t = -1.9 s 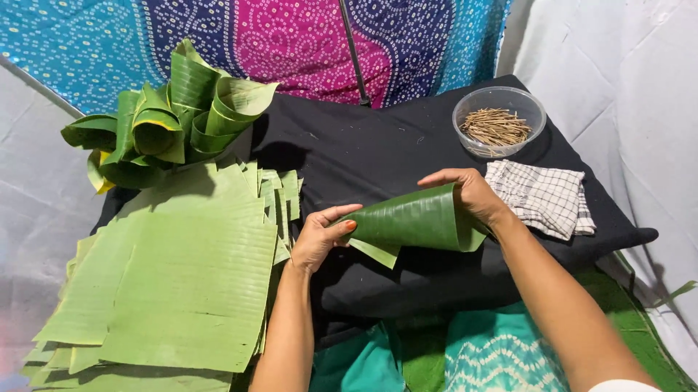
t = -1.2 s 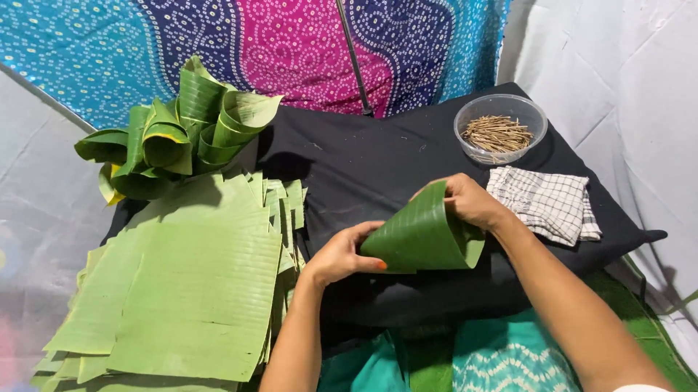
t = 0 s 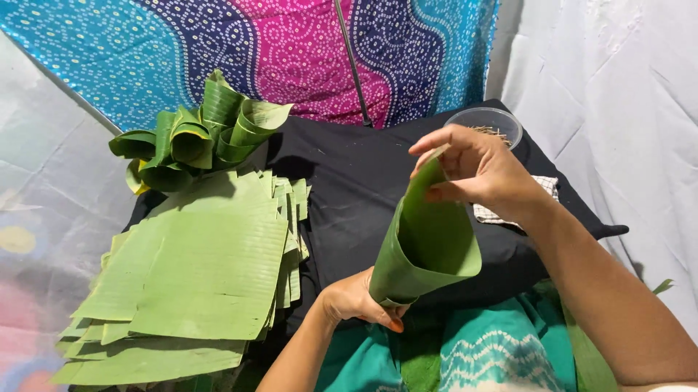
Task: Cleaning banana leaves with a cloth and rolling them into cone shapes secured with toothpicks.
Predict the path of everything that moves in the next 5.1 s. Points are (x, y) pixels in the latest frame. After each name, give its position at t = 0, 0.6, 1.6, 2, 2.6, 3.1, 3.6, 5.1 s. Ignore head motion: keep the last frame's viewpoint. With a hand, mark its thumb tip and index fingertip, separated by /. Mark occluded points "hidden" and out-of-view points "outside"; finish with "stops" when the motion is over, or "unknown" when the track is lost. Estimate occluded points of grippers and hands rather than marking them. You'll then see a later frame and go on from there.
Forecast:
banana leaf cone: (420, 245) (427, 236) (406, 189) (405, 179) (381, 209) (373, 213) (377, 211) (387, 174)
left hand: (397, 329)/(396, 312) (424, 317)/(428, 299) (414, 258)/(414, 263) (400, 250)/(365, 214) (403, 231)/(397, 218) (389, 236)/(388, 220) (399, 225)/(396, 214) (394, 179)/(385, 177)
right hand: (422, 195)/(416, 169) (428, 193)/(402, 185) (387, 234)/(386, 221) (382, 232)/(391, 218) (387, 259)/(383, 227) (413, 244)/(395, 225) (404, 239)/(393, 210) (462, 158)/(466, 161)

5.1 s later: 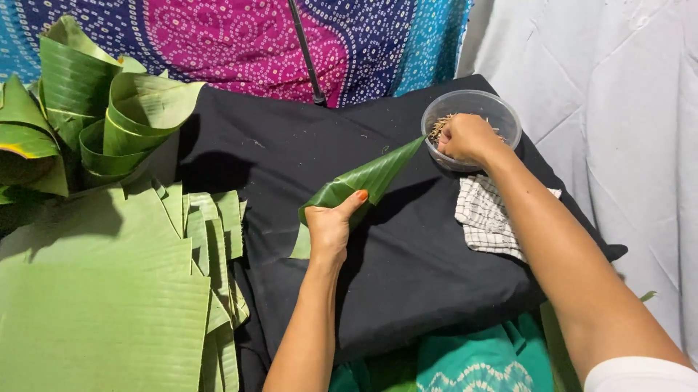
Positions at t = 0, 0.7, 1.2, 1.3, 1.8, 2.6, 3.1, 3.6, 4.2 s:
left hand: (369, 194)/(356, 189) (360, 200)/(350, 196) (354, 198)/(344, 196) (354, 196)/(343, 194) (354, 198)/(344, 195) (358, 194)/(347, 192) (355, 198)/(345, 195) (358, 201)/(349, 197) (353, 205)/(345, 202)
right hand: (442, 150)/(447, 152) (406, 174)/(396, 164) (389, 190)/(376, 186) (388, 189)/(375, 186) (380, 190)/(372, 188) (381, 189)/(377, 188) (387, 189)/(380, 191) (388, 189)/(382, 192) (382, 194)/(378, 192)

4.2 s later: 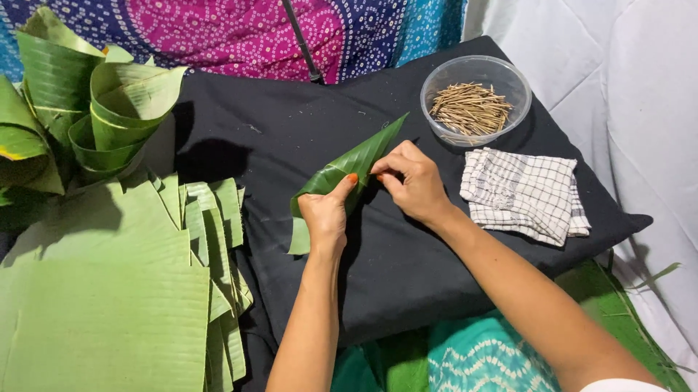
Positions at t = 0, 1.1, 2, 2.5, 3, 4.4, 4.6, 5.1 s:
banana leaf cone: (345, 169) (348, 168) (351, 174) (347, 173) (325, 156) (411, 265) (437, 310) (301, 253)
left hand: (353, 185)/(344, 182) (356, 183)/(347, 179) (347, 177)/(344, 174) (333, 168)/(324, 161) (314, 165)/(247, 162) (422, 258)/(417, 209) (463, 352)/(455, 286) (346, 283)/(323, 240)
right hand: (380, 173)/(375, 171) (383, 173)/(379, 170) (387, 176)/(385, 143) (407, 172)/(403, 170) (383, 174)/(384, 159) (380, 216)/(390, 211) (377, 235)/(387, 229) (397, 326)/(385, 285)

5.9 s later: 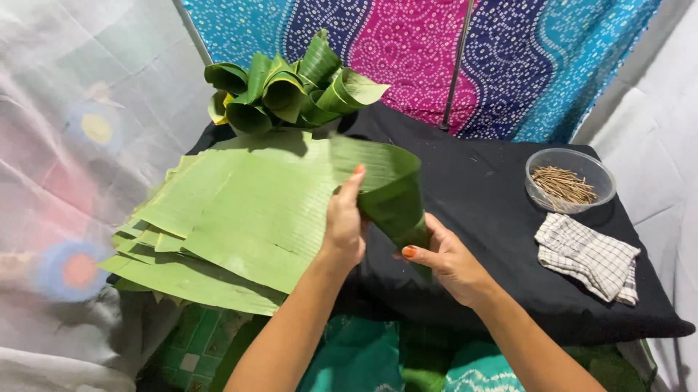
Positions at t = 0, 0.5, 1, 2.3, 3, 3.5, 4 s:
banana leaf cone: (390, 196) (474, 196) (449, 218) (415, 82) (384, 87) (377, 87) (382, 82)
left hand: (359, 174)/(367, 169) (434, 255)/(424, 216) (364, 231)/(371, 214) (360, 82)/(365, 88) (332, 84)/(344, 100) (329, 82)/(339, 104) (330, 78)/(330, 90)
right hand: (400, 249)/(396, 214) (438, 236)/(448, 208) (479, 210)/(472, 195) (451, 75)/(429, 84) (414, 82)/(398, 91) (398, 80)/(398, 93) (419, 86)/(420, 75)

